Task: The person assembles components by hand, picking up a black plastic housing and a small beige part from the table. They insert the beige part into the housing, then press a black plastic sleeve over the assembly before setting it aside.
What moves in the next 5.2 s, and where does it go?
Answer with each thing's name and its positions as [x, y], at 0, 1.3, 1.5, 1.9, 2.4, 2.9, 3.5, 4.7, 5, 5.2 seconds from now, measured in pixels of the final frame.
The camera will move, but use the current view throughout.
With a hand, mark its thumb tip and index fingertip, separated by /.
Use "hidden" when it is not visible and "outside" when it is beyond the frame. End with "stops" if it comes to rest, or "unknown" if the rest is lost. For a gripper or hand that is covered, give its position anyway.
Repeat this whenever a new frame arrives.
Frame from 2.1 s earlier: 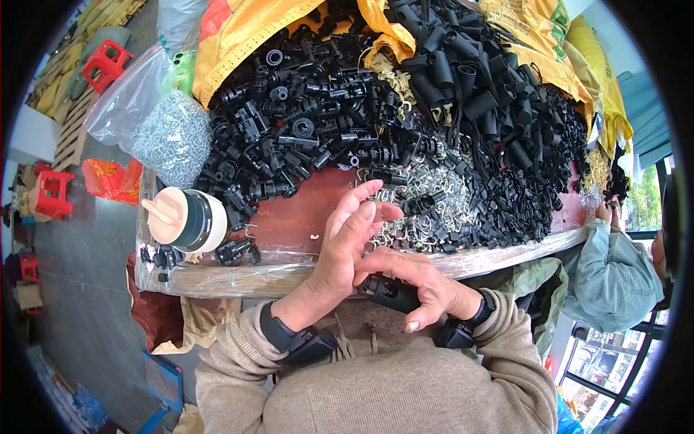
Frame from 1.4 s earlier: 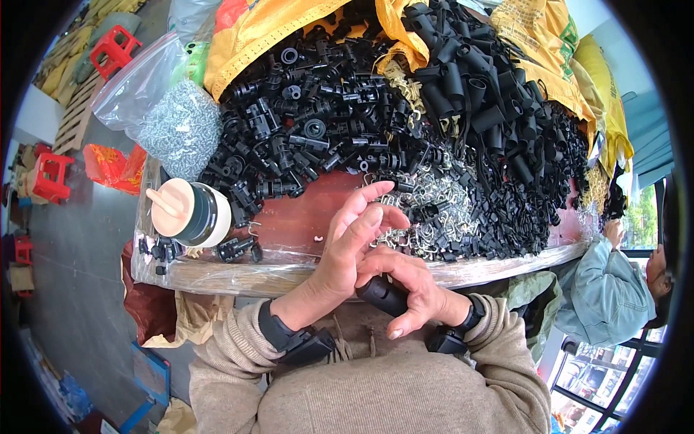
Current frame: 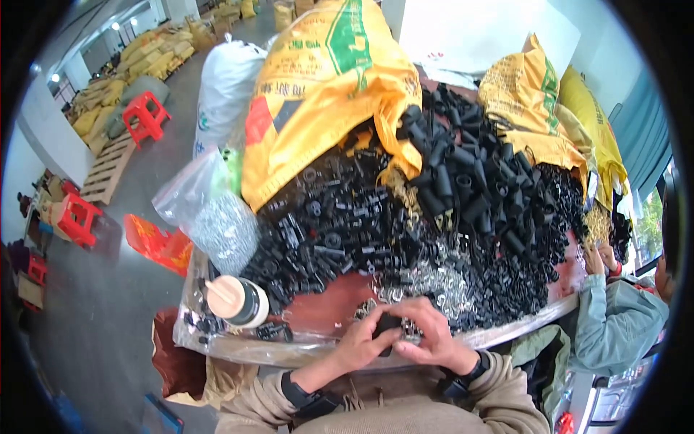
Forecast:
black plastic sleeve with strap: [387, 328] [381, 326] [385, 337] [385, 334] [390, 352] [385, 350] [389, 360] [386, 369] stops
left hand: [396, 330]/[396, 310] [394, 339]/[395, 322] [392, 349]/[397, 333] [390, 345]/[396, 328] [393, 368]/[398, 346] [387, 365]/[392, 345] [386, 378]/[392, 359] [381, 388]/[391, 365] [379, 390]/[388, 370] [378, 391]/[388, 370]
right hand: [394, 347]/[399, 310] [422, 350]/[397, 342] [427, 355]/[403, 353] [430, 348]/[408, 350] [436, 354]/[406, 362] [440, 354]/[405, 363] [445, 353]/[404, 365] [450, 359]/[407, 374] stops

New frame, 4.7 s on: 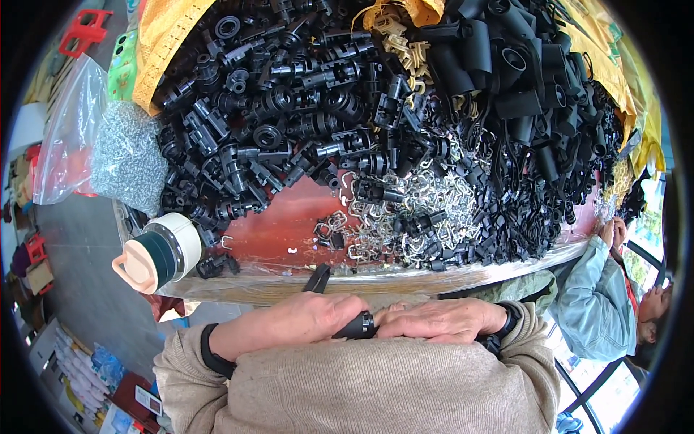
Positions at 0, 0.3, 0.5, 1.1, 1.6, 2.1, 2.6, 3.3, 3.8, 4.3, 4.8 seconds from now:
black plastic sleeve with strap: [354, 325] [353, 326] [352, 326] [351, 310] [336, 273] [365, 268] [366, 282] [382, 289] [368, 285] [361, 257] hidden
black plastic housing: [368, 324] [367, 324] [366, 324] [369, 306] [353, 266] [361, 259] [350, 272] hidden hidden [340, 241] hidden
left hand: [348, 341]/[362, 312] [346, 341]/[359, 313] [345, 340]/[358, 313] [353, 327]/[372, 290] [353, 300]/[358, 263] [363, 277]/[372, 235] [370, 293]/[354, 263] [380, 267]/[363, 262] [371, 278]/[358, 269] [363, 267]/[362, 235] [354, 241]/[363, 199]
right hand: [431, 347]/[378, 338] [430, 348]/[376, 337] [434, 346]/[377, 338] [430, 339]/[384, 326] [427, 283]/[415, 260] [363, 300]/[356, 250] [377, 299]/[350, 276] [378, 295]/[351, 291] [360, 313]/[333, 288] [359, 288]/[343, 227] [393, 349]/[384, 308]

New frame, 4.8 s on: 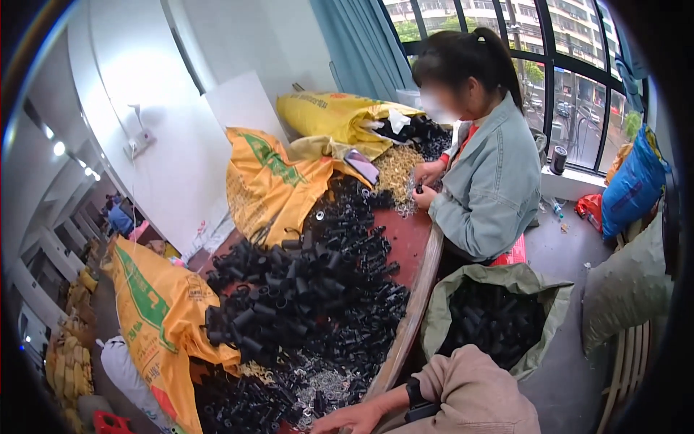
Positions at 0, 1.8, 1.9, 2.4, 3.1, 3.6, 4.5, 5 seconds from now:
black plastic sleeve with strap: hidden outside outside outside outside outside [321, 433] [304, 418]
black plastic housing: hidden hidden hidden hidden [308, 414] outside outside outside
small beige plastic part: hidden hidden hidden hidden [312, 410] [304, 433] outside outside
left hand: outside/[315, 419] outside/[334, 425] outside/[334, 425] outside outside/[313, 429] outside/[309, 422] outside outside
right hand: outside outside outside outside [320, 394]/[316, 408] [318, 416]/[305, 428] outside/[314, 430] [310, 414]/[297, 407]

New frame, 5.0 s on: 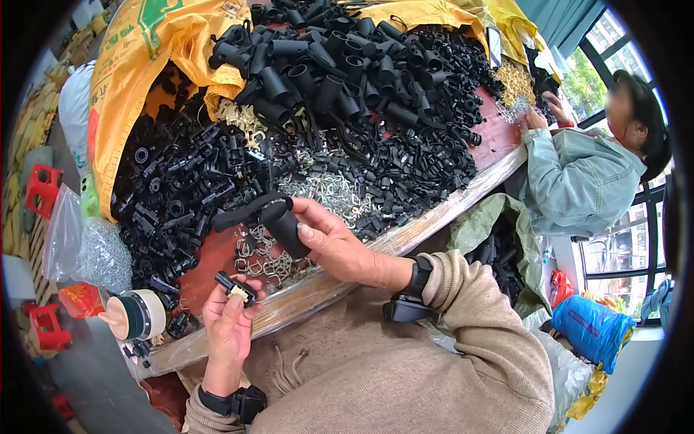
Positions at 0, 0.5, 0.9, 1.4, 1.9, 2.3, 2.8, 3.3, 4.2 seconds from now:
black plastic sleeve with strap: [286, 230] [348, 199] [354, 201] stops
black plastic housing: [235, 289] [245, 286] [247, 289] [244, 289] [239, 273] [243, 265] [257, 271] [262, 269] [270, 290]
small beige plastic part: [239, 293] [249, 292] [251, 295] [246, 295] [242, 281] [248, 275] [260, 278] [265, 279] [266, 291]
small black plastic button: hidden hidden hidden hidden hidden [262, 245] [267, 280] [268, 274] hidden
left hand: [236, 296]/[240, 276] [246, 292]/[247, 273] [248, 297]/[249, 278] [240, 295]/[247, 275] [232, 282]/[241, 262] [241, 280]/[247, 258] [253, 281]/[259, 260] [260, 283]/[265, 263] [261, 286]/[279, 279]
right hand: [301, 228]/[277, 205] [353, 201]/[348, 178] [322, 264]/[311, 260] [295, 264]/[281, 258] [256, 237]/[253, 234] [263, 236]/[258, 245] [271, 282]/[253, 257] [275, 278]/[267, 260] [277, 301]/[269, 278]

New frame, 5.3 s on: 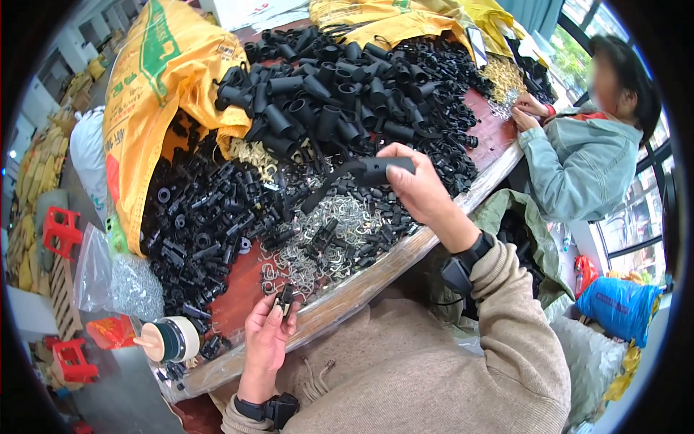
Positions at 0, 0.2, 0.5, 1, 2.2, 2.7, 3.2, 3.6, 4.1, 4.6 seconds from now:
black plastic sleeve with strap: [385, 170] [385, 155] [380, 173] [365, 192] [318, 299] [319, 304] [313, 306] [327, 313] [318, 304] [326, 303]
black plastic housing: [285, 301] [281, 304] [279, 302] [280, 302] [298, 312] [301, 312] [290, 309] [297, 313] [294, 301] [299, 300]
small beige plastic part: [282, 307] [279, 309] [277, 308] [276, 308] [297, 308] [300, 310] hidden hidden hidden hidden
left hand: [278, 308]/[284, 295] [273, 309]/[279, 296] [271, 307]/[276, 293] [268, 308]/[274, 294] [299, 314]/[301, 299] [307, 311]/[310, 301] [292, 307]/[282, 285] [306, 310]/[292, 282] [314, 312]/[294, 276] [317, 310]/[303, 277]
right hand: [385, 173]/[375, 164] [407, 138]/[379, 148] [401, 145]/[368, 156] [363, 195]/[351, 184] [342, 303]/[306, 293] [339, 309]/[307, 299] [332, 334]/[295, 287] [337, 345]/[282, 300] [334, 326]/[283, 286] [329, 295]/[284, 286]

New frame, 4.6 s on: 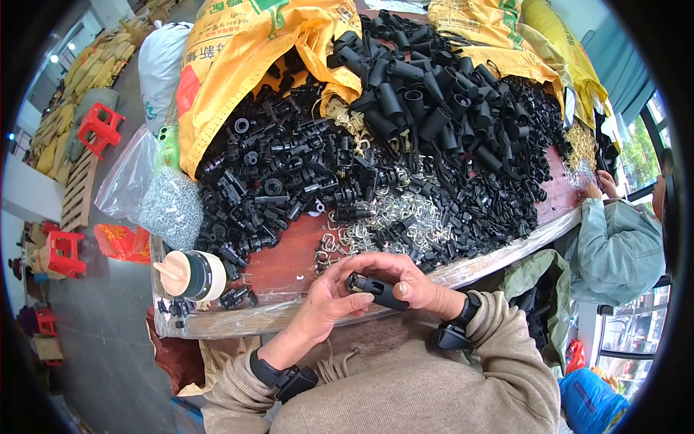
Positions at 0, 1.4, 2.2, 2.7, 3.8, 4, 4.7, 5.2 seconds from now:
black plastic sleeve with strap: [384, 294] [356, 322] [364, 312] [361, 294] [544, 289] hidden hidden hidden
black plastic housing: [396, 231] [396, 231] [396, 231] [396, 231] [396, 231] [396, 231] [390, 237] [368, 291]
left hand: [369, 297]/[362, 260] [345, 301]/[349, 236] [345, 289]/[340, 230] [344, 273]/[353, 248] [319, 271]/[320, 251] [309, 273]/[308, 249] [309, 254]/[301, 226] [365, 303]/[371, 283]
right hand: [400, 289]/[347, 263] [350, 344]/[315, 309] [354, 341]/[335, 302] [346, 308]/[355, 262] [536, 287]/[546, 277] [488, 247]/[495, 228] [411, 248]/[406, 230] [390, 289]/[384, 279]

